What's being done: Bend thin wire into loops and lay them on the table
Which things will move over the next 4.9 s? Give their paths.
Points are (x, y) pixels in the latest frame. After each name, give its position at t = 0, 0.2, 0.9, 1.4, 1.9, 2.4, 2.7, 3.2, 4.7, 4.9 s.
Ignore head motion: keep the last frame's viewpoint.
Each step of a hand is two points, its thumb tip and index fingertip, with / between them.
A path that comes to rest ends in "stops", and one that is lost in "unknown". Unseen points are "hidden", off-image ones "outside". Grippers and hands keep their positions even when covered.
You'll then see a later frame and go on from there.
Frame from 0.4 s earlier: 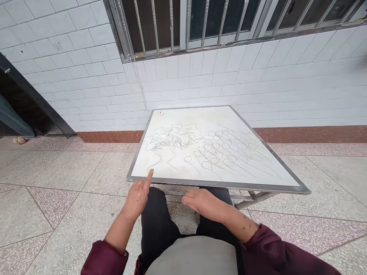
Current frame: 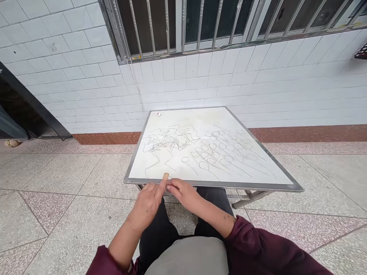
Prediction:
thin wire piece: (166, 188) (168, 190) (168, 189) (169, 187) (166, 188) (163, 191) (165, 193) (164, 193) (166, 196) (166, 195)
left hand: (160, 191)/(168, 175) (163, 192)/(171, 176) (165, 190)/(154, 175) (165, 191)/(154, 177) (162, 190)/(151, 179) (159, 189)/(149, 179) (161, 192)/(151, 180) (163, 194)/(153, 182) (167, 201)/(158, 184) (164, 200)/(155, 184)

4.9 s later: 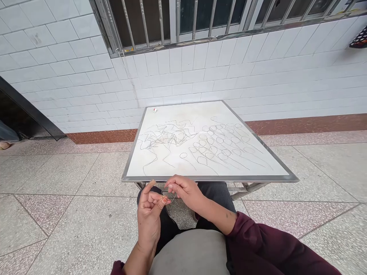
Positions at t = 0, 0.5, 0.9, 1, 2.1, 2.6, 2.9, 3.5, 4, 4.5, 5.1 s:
thin wire piece: (165, 193) (160, 192) (160, 193) (160, 193) (162, 192) (162, 194) (163, 196) (163, 201) (159, 196) (162, 193) (166, 192)
left hand: (164, 198)/(153, 182) (157, 194)/(144, 181) (157, 195)/(146, 183) (157, 195)/(147, 183) (158, 194)/(148, 183) (164, 196)/(152, 181) (165, 197)/(154, 181) (163, 197)/(156, 184) (157, 195)/(148, 184) (164, 197)/(158, 185) (165, 197)/(155, 184)
right hand: (170, 183)/(166, 187) (167, 186)/(165, 188) (168, 190)/(164, 190) (167, 190)/(163, 189) (168, 186)/(166, 184) (164, 191)/(158, 188) (164, 192)/(159, 196) (162, 193)/(161, 198) (160, 192)/(158, 188) (164, 187)/(161, 192) (167, 183)/(163, 182)

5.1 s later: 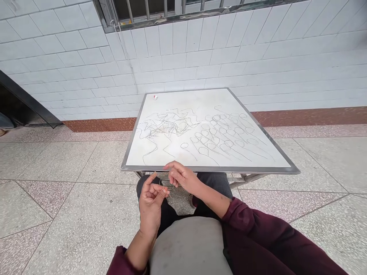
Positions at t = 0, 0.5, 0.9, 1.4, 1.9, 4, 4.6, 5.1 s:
thin wire piece: (166, 183) (160, 182) (161, 183) (161, 181) (164, 180) (250, 150) (240, 150) (240, 150)
left hand: (165, 188)/(155, 174) (161, 187)/(150, 174) (164, 187)/(153, 174) (163, 187)/(149, 173) (161, 177)/(150, 167) unknown
right hand: (168, 174)/(163, 173) (167, 185)/(165, 171) (168, 184)/(167, 172) (168, 183)/(166, 171) (169, 183)/(167, 183) (253, 153)/(248, 153) (205, 184)/(201, 183) (170, 155)/(168, 154)

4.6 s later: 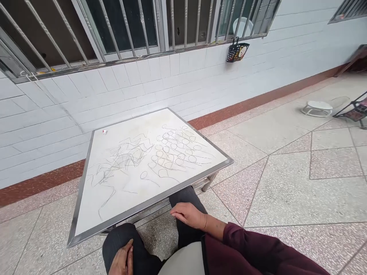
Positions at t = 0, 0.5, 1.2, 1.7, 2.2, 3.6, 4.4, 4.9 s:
thin wire piece: (125, 186) (127, 187) (135, 203) (126, 226) (128, 231) (131, 238) (124, 250) (118, 248)
left hand: (132, 251)/(133, 242) (129, 259)/(133, 248) (118, 251)/(123, 240) (115, 241)/(109, 229) (124, 243)/(114, 230) (126, 258)/(123, 229) (119, 269)/(95, 239) (108, 255)/(75, 244)
right hand: (174, 214)/(171, 215) (133, 197)/(131, 195) (141, 208)/(139, 208) (139, 240)/(135, 241) (130, 228)/(129, 228) (134, 229)/(126, 229) (128, 237)/(125, 241) (121, 255)/(122, 263)

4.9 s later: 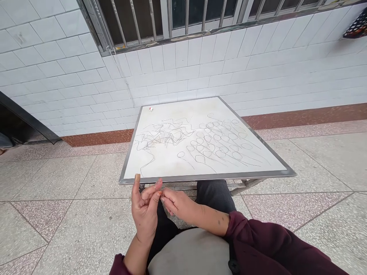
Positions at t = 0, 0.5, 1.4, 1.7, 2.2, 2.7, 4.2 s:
thin wire piece: (161, 193) (162, 193) (162, 192) (163, 192) (167, 194) (172, 193) (217, 181)
left hand: (157, 193)/(136, 176) (159, 196)/(154, 181) (157, 194)/(157, 180) (154, 194)/(162, 179) (147, 195)/(160, 183) (163, 194)/(178, 186) (218, 179)/(200, 160)
right hand: (162, 199)/(162, 204) (168, 193)/(165, 200) (171, 192)/(167, 196) (174, 194)/(171, 199) (182, 192)/(179, 201) (170, 192)/(164, 190) (221, 174)/(215, 175)

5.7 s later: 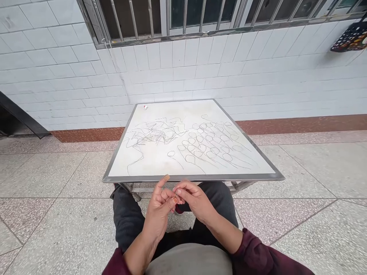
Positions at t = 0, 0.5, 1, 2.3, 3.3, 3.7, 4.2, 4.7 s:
thin wire piece: (175, 198) (181, 198) (180, 196) (172, 187) (174, 188) (177, 190) (177, 191) (173, 185)
left hand: (177, 196)/(168, 177) (183, 195)/(174, 177) (181, 195)/(171, 176) (172, 191)/(164, 174) (172, 192)/(165, 176) (174, 193)/(165, 176) (175, 195)/(168, 178) (171, 189)/(163, 174)
right hand: (178, 190)/(176, 193) (180, 187)/(180, 192) (179, 188)/(175, 190) (179, 186)/(173, 183) (177, 185)/(171, 185) (177, 185)/(172, 187) (178, 183)/(173, 184) (177, 181)/(173, 182)

